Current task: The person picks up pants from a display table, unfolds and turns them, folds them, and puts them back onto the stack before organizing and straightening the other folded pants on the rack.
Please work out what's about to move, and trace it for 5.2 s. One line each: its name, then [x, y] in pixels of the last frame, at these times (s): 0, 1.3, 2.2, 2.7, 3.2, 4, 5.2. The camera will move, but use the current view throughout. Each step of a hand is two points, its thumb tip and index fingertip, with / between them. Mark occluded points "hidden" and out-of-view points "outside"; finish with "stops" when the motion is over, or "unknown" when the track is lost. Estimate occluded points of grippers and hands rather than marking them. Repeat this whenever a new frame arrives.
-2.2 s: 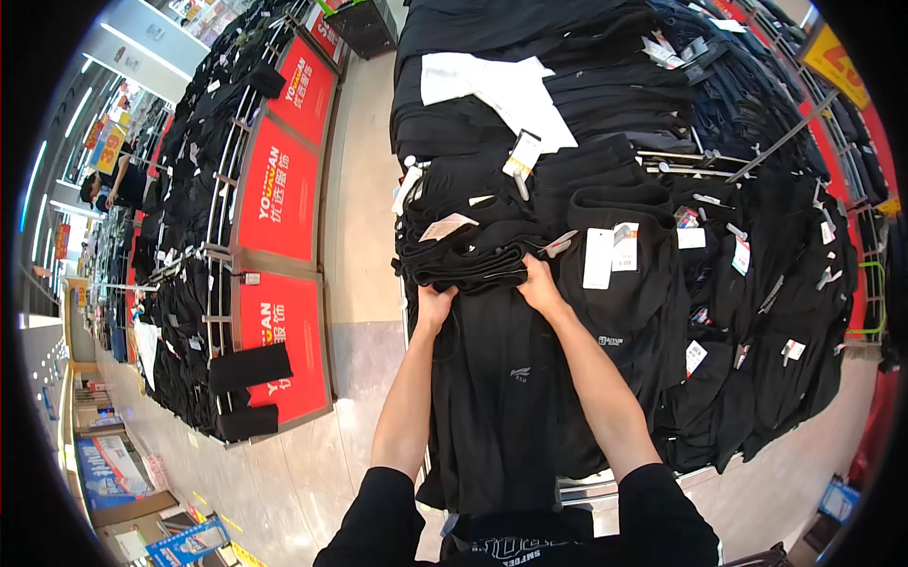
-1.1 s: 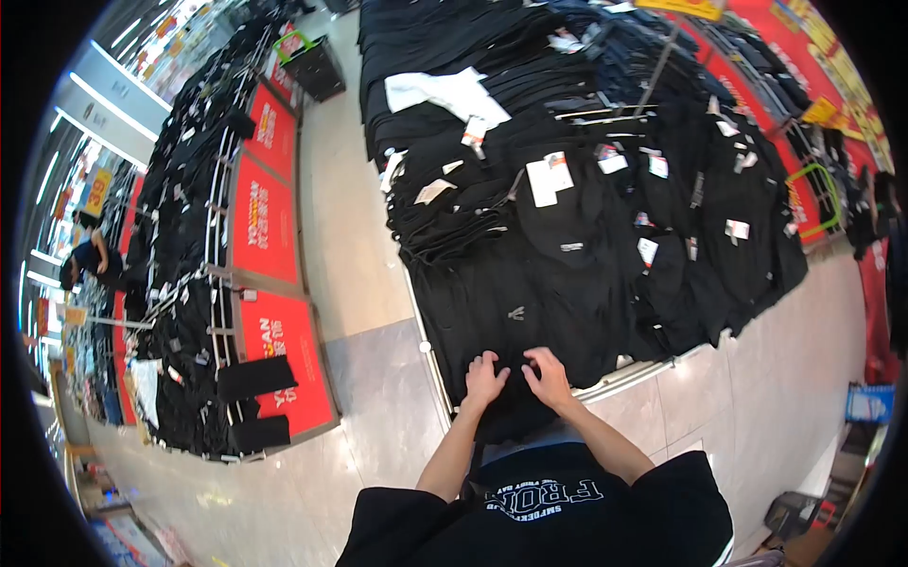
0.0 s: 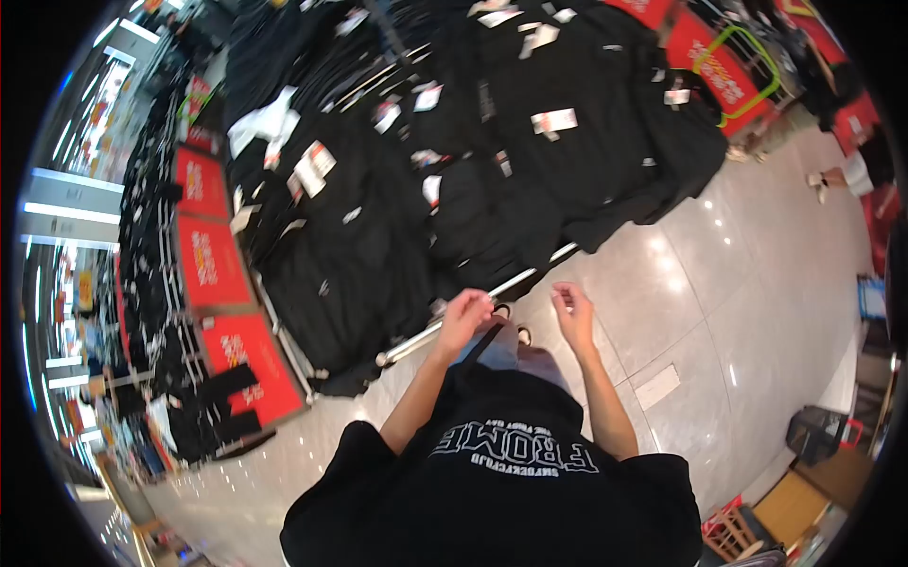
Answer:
black pants with zip pocket and tags: [570, 153] [598, 125] [613, 148] [629, 85] [696, 117] [679, 167] [515, 432]
left hand: [486, 299]/[489, 298] [624, 142]/[608, 126] [518, 119]/[498, 110] [449, 43]/[440, 46] [450, 171]/[448, 193] [690, 139]/[675, 122] [519, 511]/[487, 489]
right hand: [555, 293]/[556, 287] [629, 140]/[627, 115] [642, 102]/[641, 99] [645, 22]/[639, 28] [768, 91]/[756, 97] [681, 142]/[647, 101] [553, 383]/[523, 380]

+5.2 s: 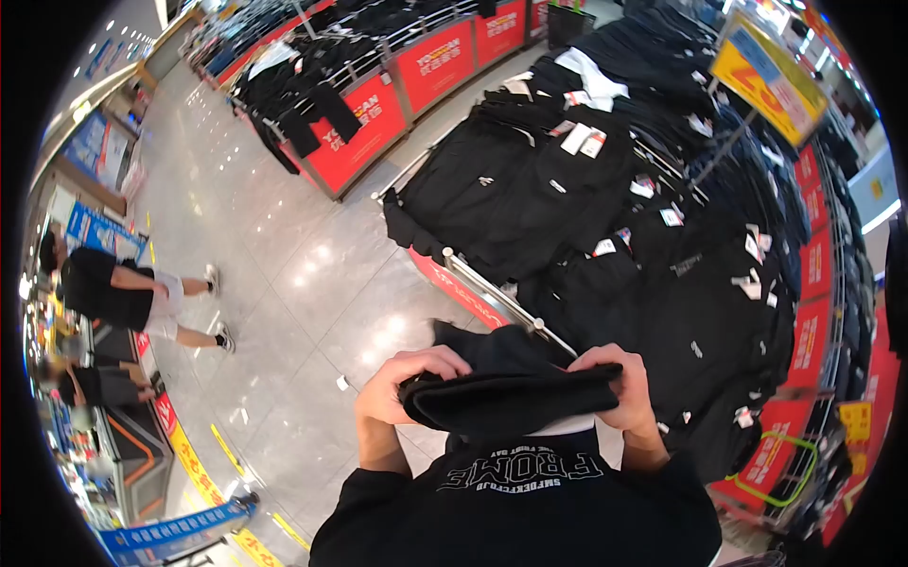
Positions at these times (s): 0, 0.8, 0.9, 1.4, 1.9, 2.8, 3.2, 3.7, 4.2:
black pants with zip pocket and tags: [504, 386] [436, 128] [448, 127] [464, 170] [476, 166] stops
left hand: [443, 422]/[454, 382] [412, 89]/[412, 86] [434, 88]/[435, 86] [484, 128]/[486, 121] [495, 114]/[490, 97] [483, 163]/[484, 163] [549, 331]/[552, 333] [608, 406]/[606, 408] [685, 395]/[682, 399]
right hand: [576, 391]/[576, 366] [474, 127]/[483, 110] [480, 116]/[489, 108] [517, 146]/[519, 135] [527, 129]/[534, 120] [503, 236]/[526, 236] [558, 350]/[564, 351] [630, 423]/[635, 427] [693, 431]/[699, 432]

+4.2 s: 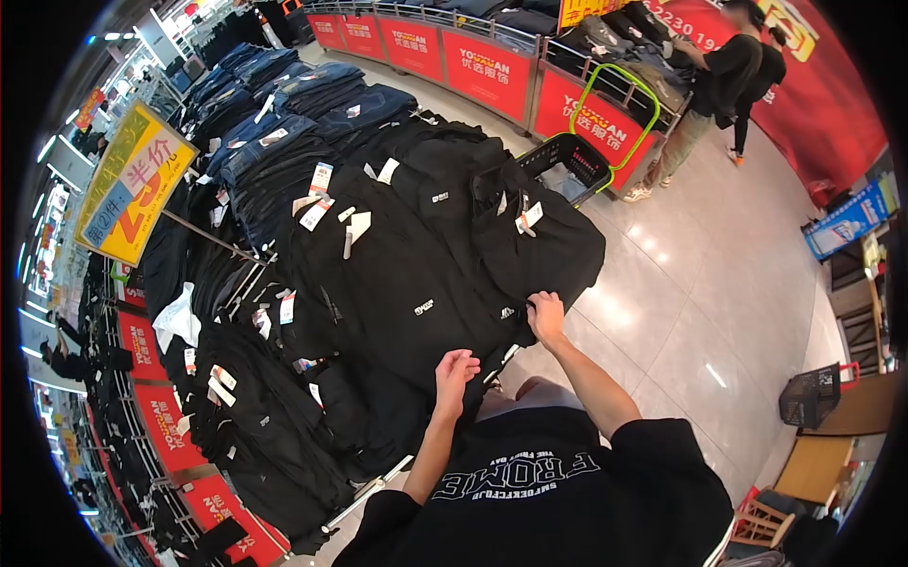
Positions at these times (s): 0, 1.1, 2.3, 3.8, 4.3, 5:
black drawstring pants with white tag: [546, 255] [595, 278] [528, 301] [463, 367] [422, 401] [533, 379]
left hand: [464, 355]/[470, 352] [605, 299]/[602, 279] [452, 320]/[448, 318] [385, 447]/[367, 405] [340, 444]/[346, 398] [497, 432]/[481, 436]
right hand: [524, 308]/[527, 297] [605, 264]/[603, 250] [554, 245]/[568, 219] [476, 442]/[468, 435] [491, 353]/[488, 339] [537, 340]/[515, 350]

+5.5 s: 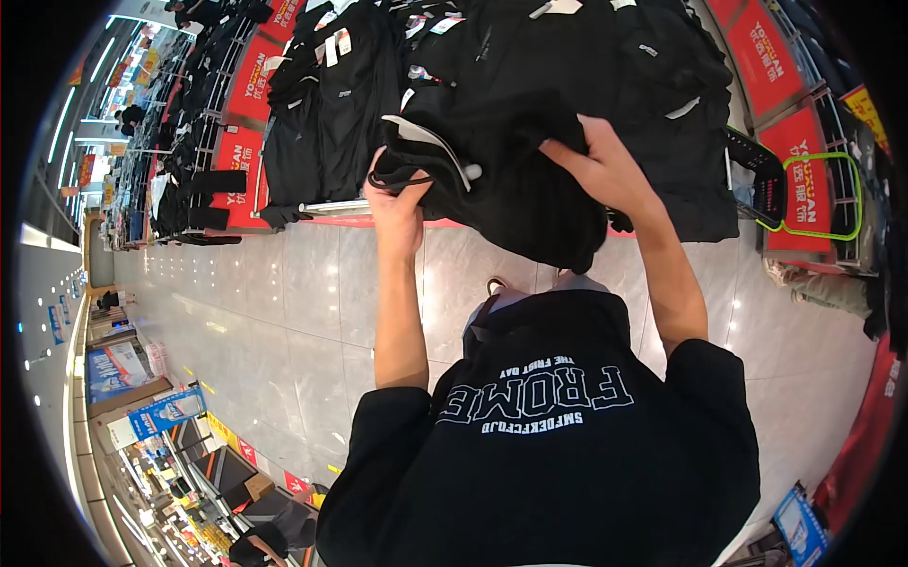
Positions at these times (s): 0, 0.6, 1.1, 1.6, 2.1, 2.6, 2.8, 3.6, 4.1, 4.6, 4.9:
black drawstring pants with white tag: [504, 177] [329, 202] [293, 259] [265, 249] [215, 154] [283, 144] stops
left hand: [428, 181]/[410, 158] [256, 198]/[253, 192] [244, 250]/[245, 248] [217, 229]/[215, 231] [172, 127]/[172, 124] [284, 132]/[281, 132] [294, 124]/[288, 121] [361, 186]/[362, 184] [399, 174]/[396, 170] [395, 156]/[390, 155] [444, 127]/[442, 126]
right hand: [538, 149]/[528, 126] [345, 167]/[335, 141] [324, 310]/[308, 237] [250, 227]/[253, 220] [198, 126]/[207, 117] [306, 134]/[311, 121] [325, 163]/[331, 151] [430, 165]/[441, 148] [424, 168]/[438, 162] [506, 145]/[525, 134] [555, 83]/[581, 64]

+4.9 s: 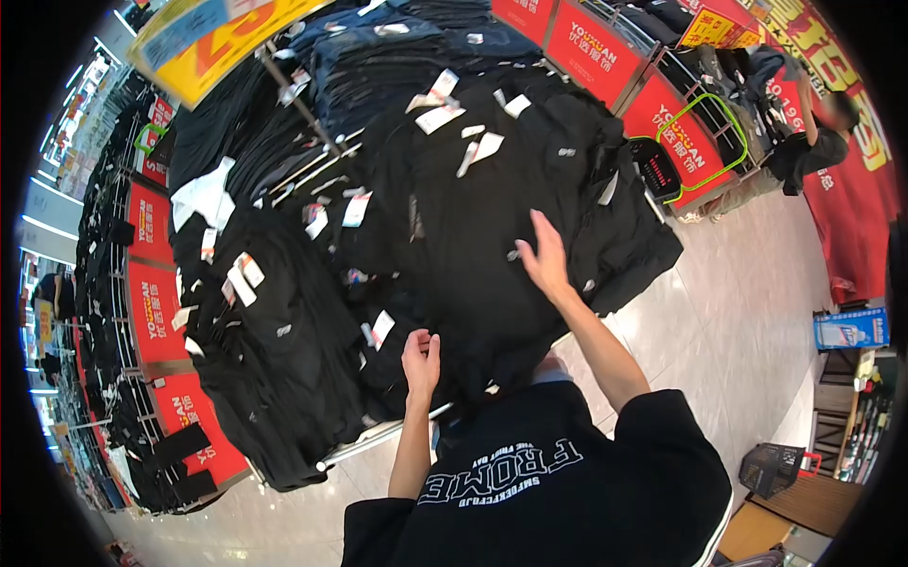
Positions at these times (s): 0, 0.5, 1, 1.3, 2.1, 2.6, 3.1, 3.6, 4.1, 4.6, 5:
black elastic-waist pants with orange-striped tag: hidden hidden hidden [624, 181] [528, 262] [550, 307] [654, 246] [662, 255] [672, 267] [594, 285] [595, 245]
black pants with small white logo: [572, 149] [572, 149] [581, 150] [615, 168] [539, 275] [492, 297] [438, 321] stops
left hand: [435, 336]/[427, 333] [521, 251]/[512, 248] [514, 233]/[496, 237] [525, 227]/[518, 230] [558, 223]/[554, 212] [421, 241]/[416, 224] [410, 311]/[401, 313] [538, 210]/[542, 207] [617, 260]/[613, 241] [553, 290]/[524, 274] [503, 252]/[487, 229]
right hand: [521, 243]/[536, 212] [464, 172]/[475, 131] [593, 170]/[598, 153] [634, 212]/[634, 202] [575, 295]/[579, 255] [600, 313]/[601, 301] [680, 173]/[690, 173] [727, 298]/[734, 274] [719, 383]/[716, 334] [689, 218]/[699, 206] [698, 146]/[708, 129]

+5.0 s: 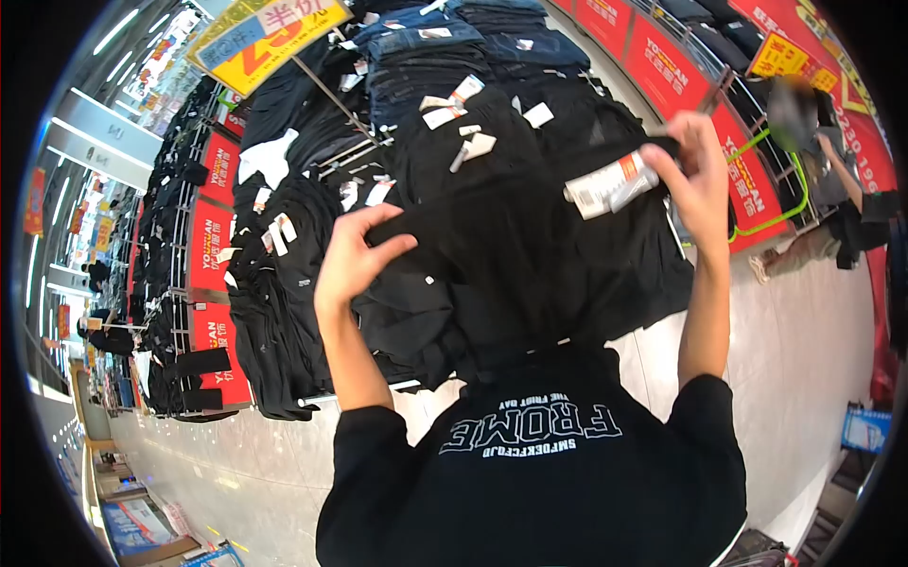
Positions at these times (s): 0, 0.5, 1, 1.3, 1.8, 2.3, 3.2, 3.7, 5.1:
black elastic-waist pants with orange-striped tag: [525, 255] [520, 220] [536, 309] [496, 296] [633, 354] [737, 360] [626, 236] stops
black pants with small white logo: [404, 312] [404, 312] [404, 312] [404, 312] [404, 312] [404, 312] [396, 293] [477, 300] [468, 404]
left hand: [410, 243]/[404, 223] [343, 183]/[317, 166] [247, 324]/[252, 292] [519, 216]/[506, 190] [613, 278]/[620, 283] [648, 320]/[651, 323] [415, 298]/[408, 310] [554, 365]/[529, 365] [488, 432]/[521, 382]
right hand: [645, 154]/[666, 133] [674, 118]/[688, 92] [759, 326]/[786, 267] [556, 253]/[560, 200] [767, 371]/[746, 317] [855, 310]/[832, 263] [561, 263]/[574, 238] [515, 280]/[500, 290] [526, 384]/[516, 328]

